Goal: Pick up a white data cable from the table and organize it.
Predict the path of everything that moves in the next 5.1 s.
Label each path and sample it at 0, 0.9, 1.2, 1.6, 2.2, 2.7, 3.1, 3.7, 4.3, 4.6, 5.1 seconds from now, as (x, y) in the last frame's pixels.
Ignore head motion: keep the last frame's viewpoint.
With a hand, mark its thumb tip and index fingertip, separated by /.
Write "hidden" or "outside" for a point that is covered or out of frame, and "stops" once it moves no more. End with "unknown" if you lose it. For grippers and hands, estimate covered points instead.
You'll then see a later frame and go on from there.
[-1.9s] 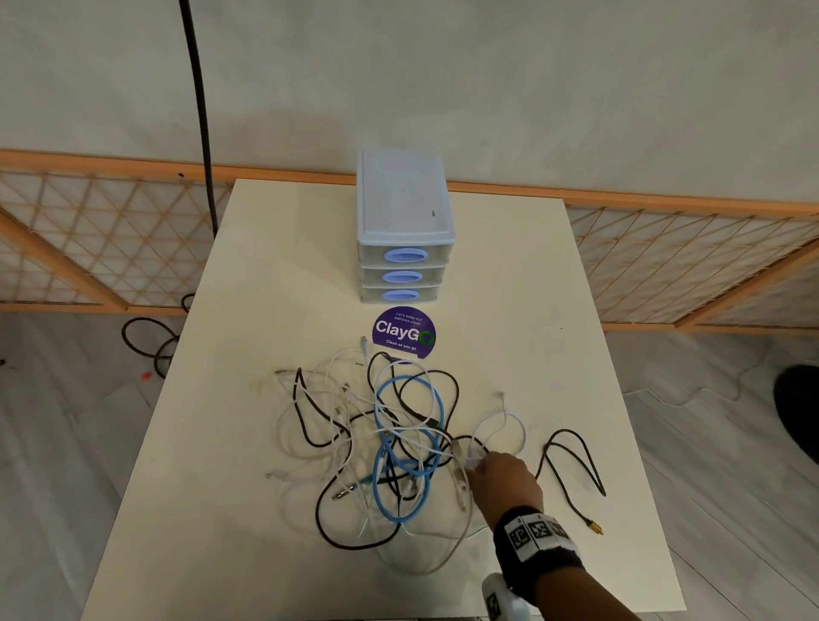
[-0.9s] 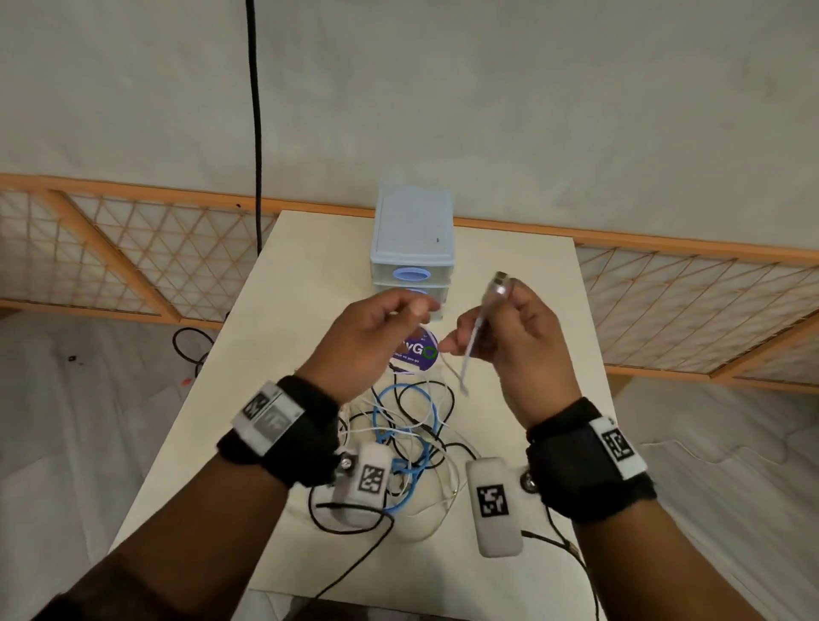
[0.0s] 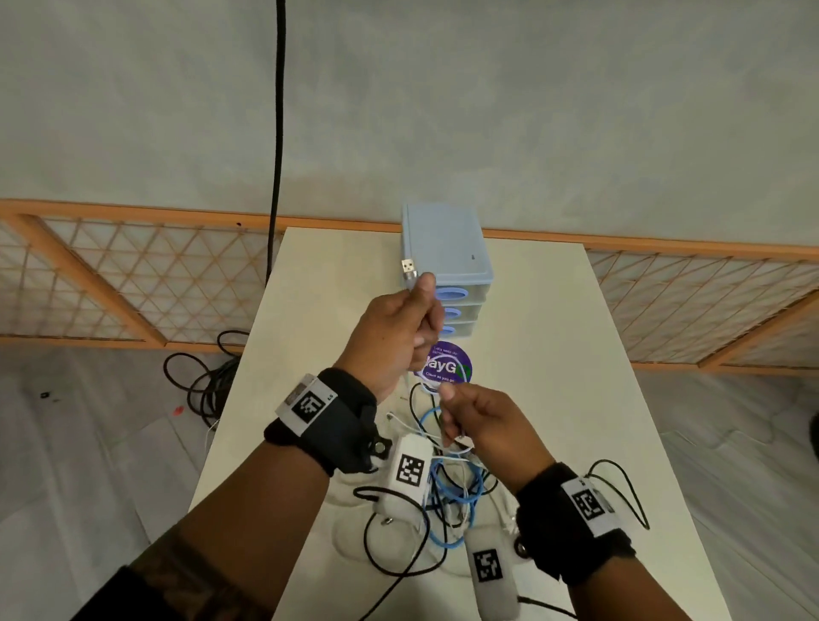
bluish-white USB cable: (422, 365) (463, 332) (456, 321) (459, 317) (424, 309) (414, 303) (417, 298) (399, 315) (357, 271) (350, 269) (377, 296)
left hand: (428, 277)/(438, 328) (469, 306)/(469, 356) (459, 294)/(476, 314) (472, 309)/(482, 330) (414, 272)/(427, 289) (400, 265)/(406, 284) (405, 262)/(410, 287) (394, 286)/(389, 309) (325, 275)/(354, 298) (327, 290)/(351, 316) (352, 299)/(371, 316)
right hand: (443, 384)/(451, 426) (474, 345)/(458, 370) (467, 329)/(453, 361) (470, 331)/(449, 343) (453, 349)/(436, 367) (455, 349)/(439, 366) (445, 341)/(434, 365) (416, 342)/(403, 357) (377, 237)/(365, 233) (373, 230)/(368, 205) (484, 353)/(467, 350)

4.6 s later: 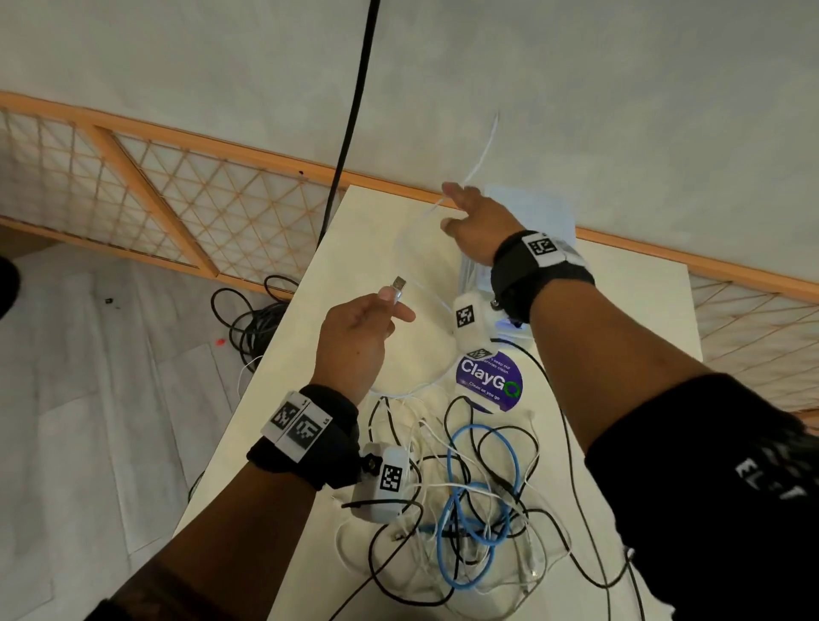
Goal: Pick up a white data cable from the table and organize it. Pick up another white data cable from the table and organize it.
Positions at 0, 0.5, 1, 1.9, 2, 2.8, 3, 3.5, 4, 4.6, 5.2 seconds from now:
bluish-white USB cable: (412, 262) (438, 303) (466, 329) (460, 327) (458, 328) (439, 318) (442, 326) (451, 333) (446, 330) (390, 294) (396, 294)
white data cable: hidden (525, 414) (532, 427) (472, 369) (468, 369) (481, 353) (482, 354) (470, 356) (468, 362) (420, 316) (426, 320)
left hand: (382, 287)/(404, 320) (409, 301)/(427, 326) (440, 317)/(438, 346) (475, 356)/(475, 392) (466, 344)/(472, 384) (463, 324)/(463, 357) (465, 331)/(457, 358) (473, 341)/(484, 367) (465, 329)/(467, 344) (380, 290)/(386, 332) (408, 234)/(396, 242)
right hand: (448, 218)/(447, 185) (547, 387)/(527, 380) (529, 433)/(536, 445) (484, 379)/(465, 405) (476, 381)/(458, 410) (491, 385)/(478, 404) (485, 382)/(469, 403) (479, 372)/(465, 396) (477, 379)/(461, 396) (437, 334)/(430, 330) (472, 415)/(460, 420)

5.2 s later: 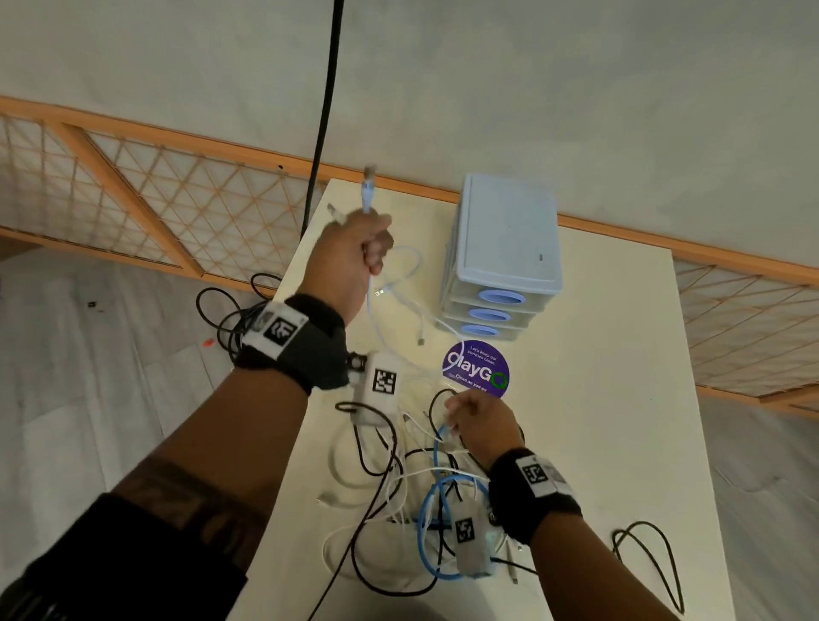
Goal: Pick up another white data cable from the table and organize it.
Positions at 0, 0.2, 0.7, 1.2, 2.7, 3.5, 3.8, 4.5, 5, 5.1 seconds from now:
bluish-white USB cable: (372, 288) (390, 264) (391, 265) (412, 305) (420, 325) (368, 287) (408, 302) (359, 274) (367, 267) (360, 271)
white data cable: (403, 314) (396, 290) (428, 323) (402, 318) (416, 339) (355, 291) (399, 311) (341, 277) (341, 260) (328, 259)
white data cable: hidden hidden (425, 448) (461, 347) (448, 358) (425, 341) (442, 353) (415, 336) (404, 367) (396, 360)
left hand: (382, 226)/(369, 234) (397, 167)/(398, 169) (396, 259)/(415, 283) (416, 309)/(435, 333) (456, 339)/(442, 365) (407, 296)/(411, 306) (453, 335)/(425, 347) (395, 281)/(390, 299) (371, 249)/(376, 286) (351, 250)/(360, 288)
right hand: (458, 408)/(446, 413) (436, 433)/(430, 439) (435, 437)/(431, 445) (465, 333)/(464, 344) (458, 357)/(443, 385) (457, 376)/(443, 397) (454, 371)/(439, 388) (449, 373)/(434, 393) (434, 378)/(419, 392) (437, 348)/(419, 356)

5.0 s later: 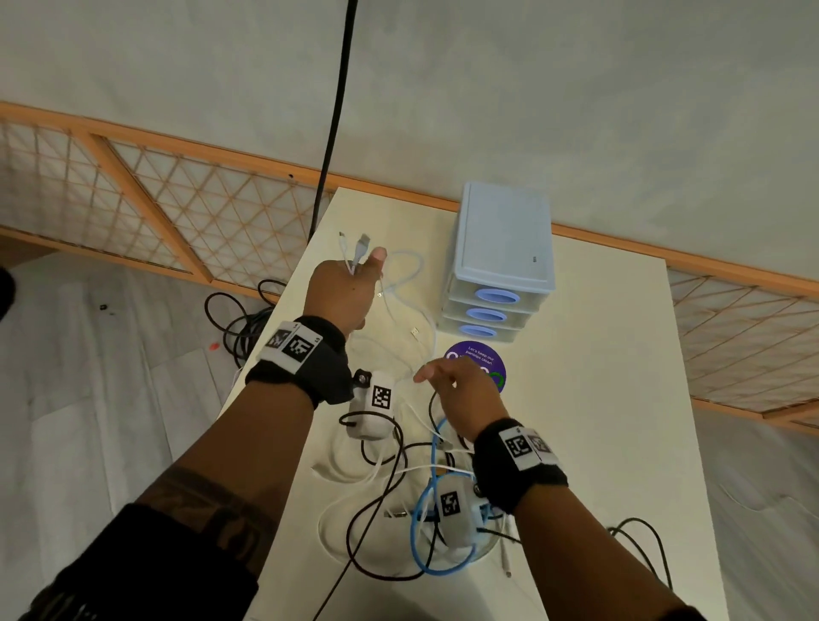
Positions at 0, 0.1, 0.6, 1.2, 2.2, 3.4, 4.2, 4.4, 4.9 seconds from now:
bluish-white USB cable: (371, 262) (364, 267) (364, 259) (382, 321) (389, 298) (406, 312) (408, 334) (415, 352) (409, 332)
white data cable: (347, 256) (335, 254) (349, 262) (379, 328) (387, 330) (399, 327) (396, 346) (390, 341) (376, 328)
white data cable: (403, 359) (396, 351) (381, 329) (389, 313) (354, 304) (412, 325) (414, 341) (422, 352) (419, 340)
off-white data cable: hidden hidden hidden (370, 381) (385, 383) (430, 362) (438, 404) (438, 398) (434, 374)
left hand: (375, 246)/(378, 281) (356, 247)/(364, 282) (381, 261)/(361, 291) (374, 331)/(350, 370) (355, 279)/(347, 320) (440, 336)/(422, 364) (445, 364)/(407, 390) (444, 372)/(421, 417) (440, 338)/(425, 376)
right hand: (432, 371)/(418, 383) (435, 343)/(418, 350) (397, 322)/(374, 373) (413, 272)/(409, 273) (402, 382)/(387, 383) (433, 368)/(431, 380) (462, 392)/(457, 401) (451, 393)/(441, 405) (448, 378)/(428, 389)

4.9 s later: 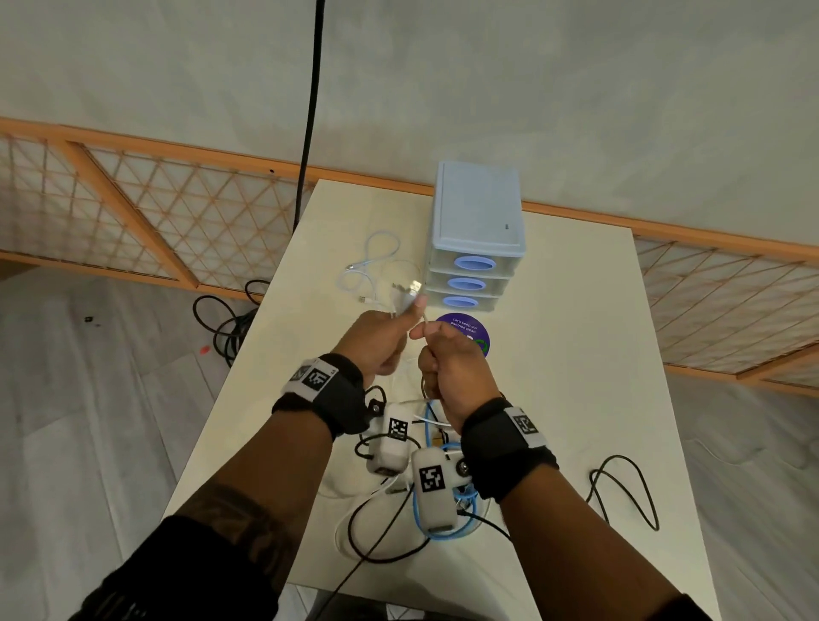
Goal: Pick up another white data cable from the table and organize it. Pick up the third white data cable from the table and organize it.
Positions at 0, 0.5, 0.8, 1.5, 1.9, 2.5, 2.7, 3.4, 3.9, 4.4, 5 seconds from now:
bluish-white USB cable: (394, 294) (392, 298) (358, 273) (388, 285) (390, 286) (390, 295) (368, 269) (379, 276) (349, 260) (354, 268) (367, 258)
white data cable: (363, 293) (350, 283) (343, 278) hidden hidden hidden hidden (367, 282) hidden hidden (360, 255)
white data cable: (403, 301) (393, 305) (357, 277) (384, 290) (385, 288) (388, 300) (362, 276) (371, 282) (344, 267) (348, 268) (356, 252)
off-white data cable: (418, 323) (419, 324) (402, 320) (418, 326) (415, 325) (415, 318) (406, 314) (408, 324) (377, 286) (328, 247) (345, 244)
left hand: (423, 297)/(411, 335) (423, 308)/(419, 338) (390, 281)/(398, 294) (419, 306)/(411, 318) (413, 300)/(409, 312) (422, 307)/(416, 329) (396, 281)/(396, 297) (409, 286)/(407, 306) (348, 264)/(349, 303) (371, 267)/(355, 309) (393, 241)/(373, 292)
right hand: (432, 333)/(415, 342) (426, 335)/(411, 353) (425, 342)/(412, 362) (432, 336)/(419, 359) (428, 336)/(419, 361) (431, 337)/(422, 361) (428, 338)/(419, 360) (417, 339)/(401, 352) (412, 309)/(400, 311) (441, 310)/(422, 304) (413, 381)/(405, 387)

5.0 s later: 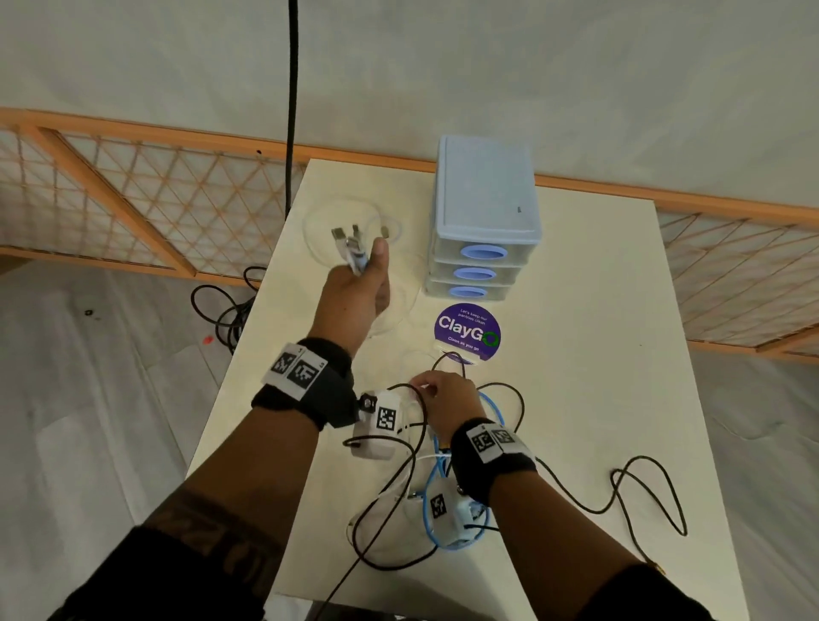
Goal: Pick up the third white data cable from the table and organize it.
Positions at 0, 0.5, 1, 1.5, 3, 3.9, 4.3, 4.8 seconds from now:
bluish-white USB cable: (361, 259) (345, 279) (365, 266) (396, 279) (403, 293) (385, 266) (341, 255) (333, 258)
white data cable: (353, 256) (364, 267) (374, 278) (385, 288) hidden (372, 269) hidden hidden
white data cable: (348, 252) (333, 276) (357, 267) (389, 288) (396, 290) (376, 269) (334, 258) (325, 260)
off-white data cable: (333, 250) (322, 264) (335, 261) (350, 275) (351, 274) (348, 264) (325, 246) (314, 244)
white data cable: (420, 391) (415, 399) (477, 328) (421, 299) (428, 320) (413, 308) (391, 286) (382, 302)
left hand: (390, 238)/(371, 297) (363, 264)/(354, 309) (383, 255)/(371, 304) (424, 284)/(437, 326) (428, 294)/(422, 349) (414, 280)/(417, 292) (353, 247)/(377, 288) (351, 247)/(337, 295)
right hand: (419, 383)/(411, 389) (413, 397)/(418, 404) (495, 292)/(476, 296) (434, 299)/(431, 289) (445, 305)/(435, 325) (426, 323)/(407, 340) (425, 291)/(407, 293) (421, 277)/(411, 290)

